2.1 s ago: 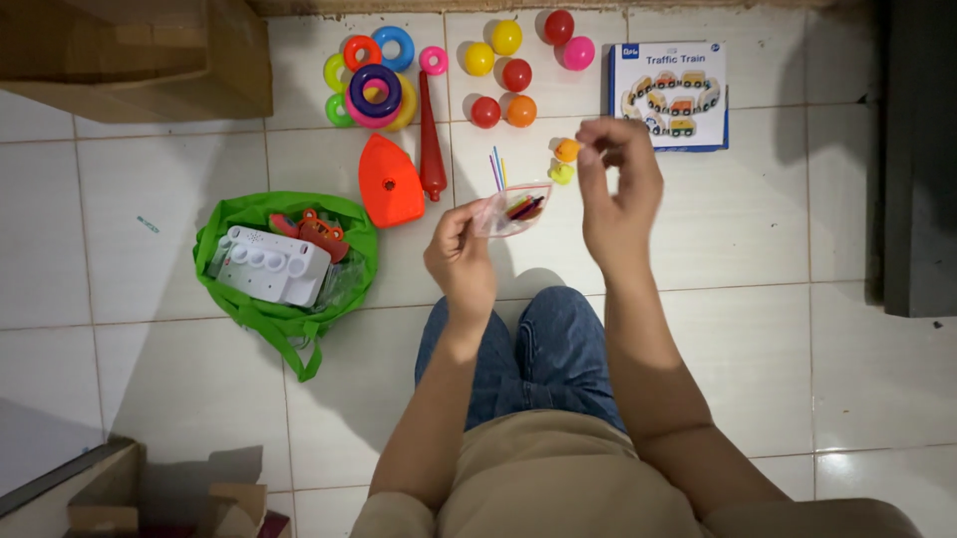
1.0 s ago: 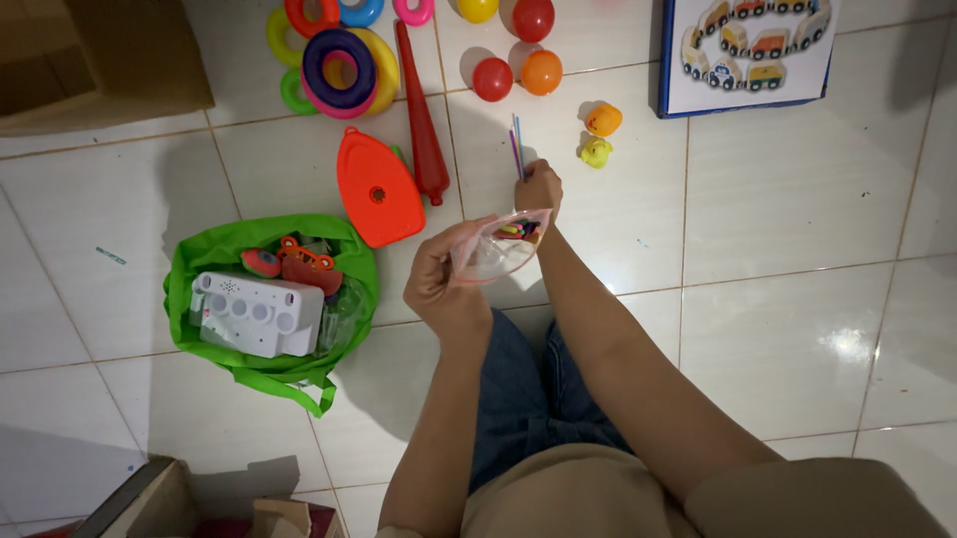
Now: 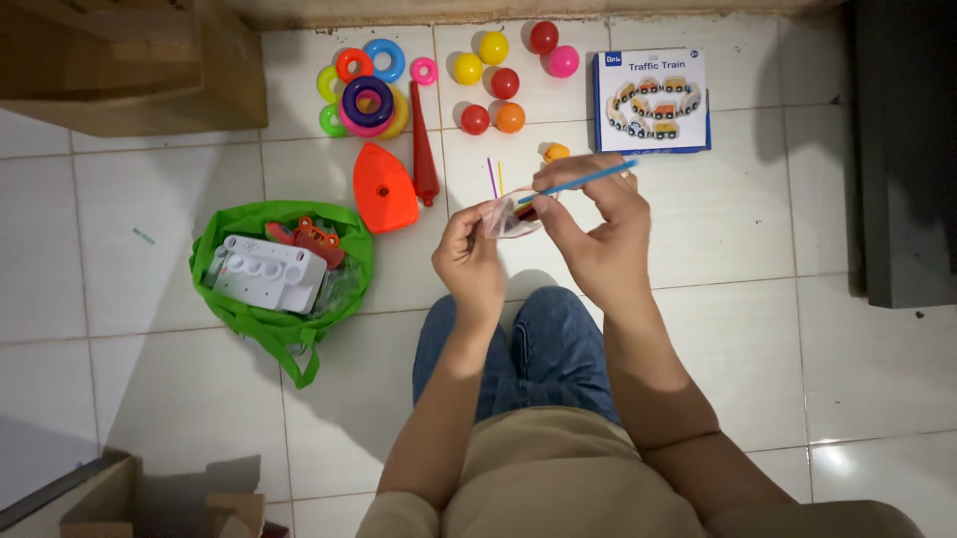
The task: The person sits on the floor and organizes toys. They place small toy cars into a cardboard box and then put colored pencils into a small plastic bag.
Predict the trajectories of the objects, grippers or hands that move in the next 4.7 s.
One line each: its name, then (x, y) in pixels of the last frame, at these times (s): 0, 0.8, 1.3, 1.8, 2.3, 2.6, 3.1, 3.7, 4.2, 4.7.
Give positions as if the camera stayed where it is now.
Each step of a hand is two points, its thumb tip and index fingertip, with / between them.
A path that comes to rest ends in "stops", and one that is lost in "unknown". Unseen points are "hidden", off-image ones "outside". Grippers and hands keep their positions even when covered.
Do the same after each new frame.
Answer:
small clear zip bag of colored sticks: (513, 215) (494, 212) (472, 203) (470, 208) (468, 205) (486, 204) (529, 236) (534, 254) (532, 244) (476, 210)
yellow stick: (501, 178) (501, 178) (501, 178) (513, 173) (525, 168) (559, 125) (614, 312) hidden hidden hidden
left hand: (491, 214)/(493, 207) (469, 218)/(469, 211) (453, 200)/(450, 189) (453, 202)/(448, 194) (447, 204)/(445, 192) (459, 206)/(456, 197) (503, 235)/(501, 226) (505, 258)/(503, 249) (503, 244)/(503, 234) (454, 205)/(453, 201)
right hand: (537, 203)/(544, 185) (572, 143)/(571, 135) (512, 197)/(516, 188) (513, 204)/(515, 190) (527, 190)/(532, 181) (568, 143)/(571, 135) (588, 261)/(594, 241) (645, 281)/(662, 251) (602, 205)/(611, 175) (528, 215)/(528, 200)

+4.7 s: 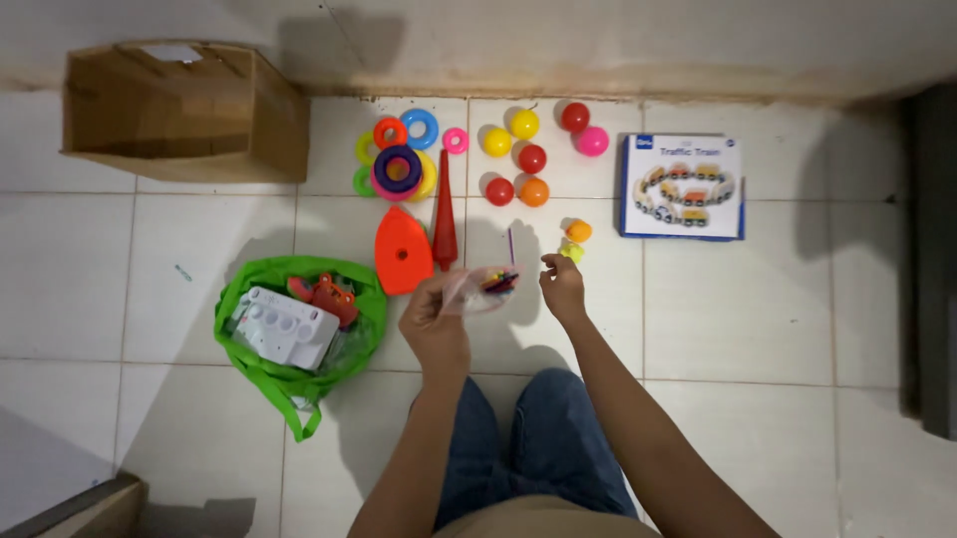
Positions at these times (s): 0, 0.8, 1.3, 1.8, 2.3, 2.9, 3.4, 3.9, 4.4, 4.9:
small clear zip bag of colored sticks: (481, 290) (487, 287) (498, 284) (531, 305) (537, 311) (489, 307) (494, 290) (496, 275) (500, 224) (514, 244)
purple stick: (511, 247) (527, 250) (557, 212) (587, 357) hidden hidden hidden hidden hidden hidden
white stick: hidden hidden (517, 248) (517, 248) (517, 248) (517, 248) (517, 248) (520, 228) (542, 112) (508, 304)
left hand: (461, 285)/(460, 280) (467, 279)/(467, 273) (475, 285)/(476, 275) (504, 302)/(506, 296) (510, 309)/(512, 302) (465, 306)/(466, 296) (474, 281)/(473, 275) (474, 268)/(475, 261) (473, 229)/(474, 214) (495, 238)/(496, 231)
right hand: (544, 274)/(545, 259) (531, 269)/(537, 259) (556, 227)/(559, 222) (570, 318)/(576, 309) (545, 355)/(555, 324) (548, 243)/(554, 230) (533, 266)/(534, 249) (529, 258)/(531, 244) (574, 150)/(568, 153) (524, 250)/(532, 232)

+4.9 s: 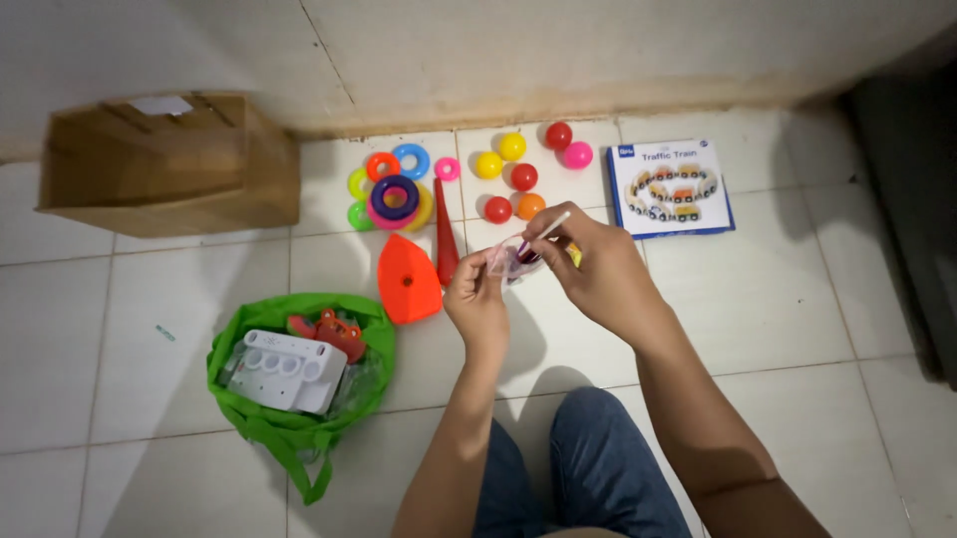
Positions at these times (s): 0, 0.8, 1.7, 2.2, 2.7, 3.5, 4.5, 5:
small clear zip bag of colored sticks: (516, 260) (506, 294) (526, 456) outside outside (567, 429) (559, 423) (553, 462)
left hand: (498, 256)/(498, 251) (492, 260)/(496, 253) (505, 292)/(503, 281) (528, 336)/(524, 326) (543, 337)/(539, 322) (551, 301)/(547, 292) (532, 298)/(543, 294) (534, 319)/(544, 317)
right hand: (532, 246)/(537, 229) (524, 288)/(510, 237) (544, 307)/(542, 300) (565, 356)/(568, 331) (586, 342)/(589, 337) (582, 298)/(585, 291) (574, 302)/(584, 295) (556, 334)/(564, 327)

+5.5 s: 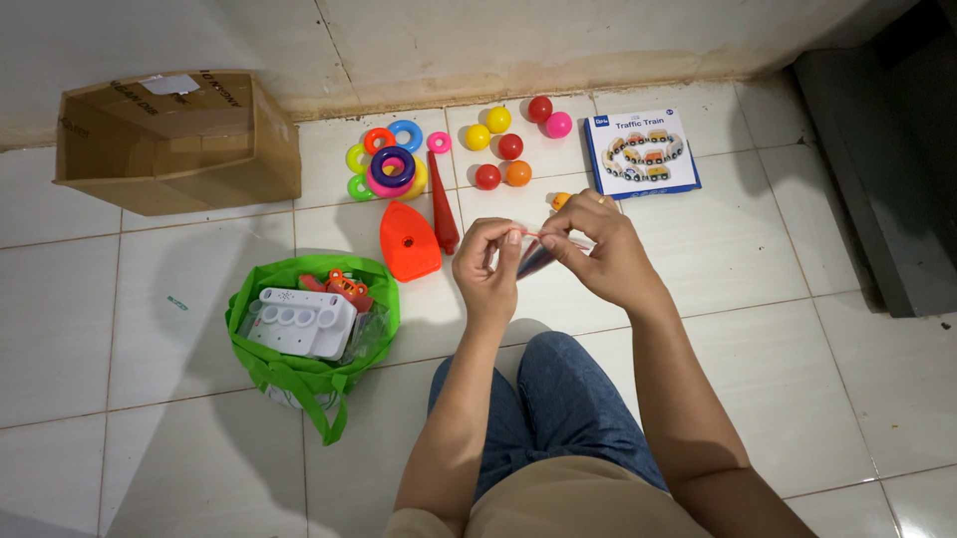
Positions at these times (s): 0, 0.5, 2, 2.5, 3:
small clear zip bag of colored sticks: (535, 254) (533, 257) (616, 248) (603, 256) (580, 245)
left hand: (517, 234)/(519, 231) (517, 235)/(518, 233) (510, 260)/(515, 251) (463, 274)/(466, 270) (415, 277)/(417, 273)
right hand: (541, 244)/(548, 237) (537, 245)/(542, 240) (629, 246)/(632, 242) (613, 266)/(626, 260) (454, 228)/(463, 213)

